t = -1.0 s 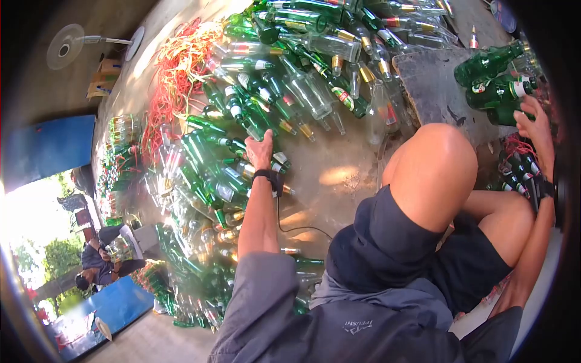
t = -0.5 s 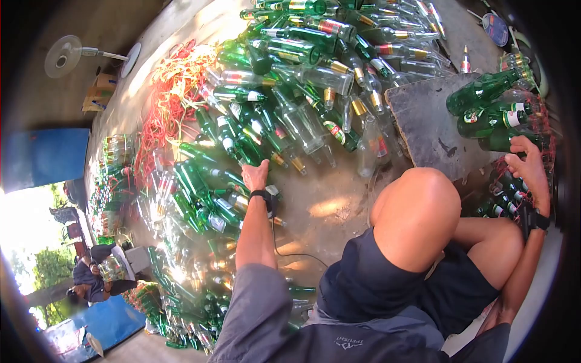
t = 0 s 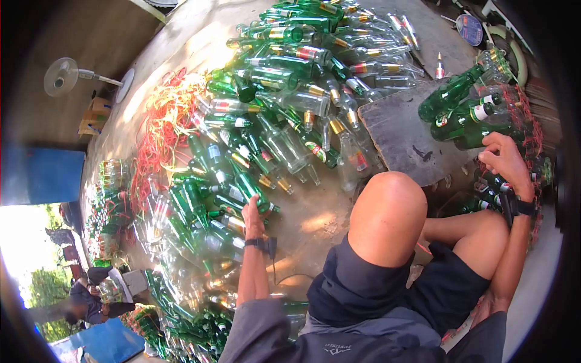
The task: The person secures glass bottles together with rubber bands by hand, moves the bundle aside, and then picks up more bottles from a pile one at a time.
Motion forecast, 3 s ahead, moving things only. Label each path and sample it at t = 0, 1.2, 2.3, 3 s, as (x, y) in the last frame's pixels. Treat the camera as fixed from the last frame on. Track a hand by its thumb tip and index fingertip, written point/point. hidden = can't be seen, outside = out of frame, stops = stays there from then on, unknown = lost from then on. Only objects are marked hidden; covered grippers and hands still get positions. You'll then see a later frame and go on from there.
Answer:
green glass bottle: (251, 189) (436, 143) (477, 149) (472, 145)
left hand: (255, 194)/(259, 198) (405, 177)/(403, 141) (351, 204)/(345, 194) (328, 224)/(323, 218)
right hand: (485, 156)/(486, 143) (474, 116)/(472, 121) (494, 137)/(498, 133) (494, 138)/(494, 131)

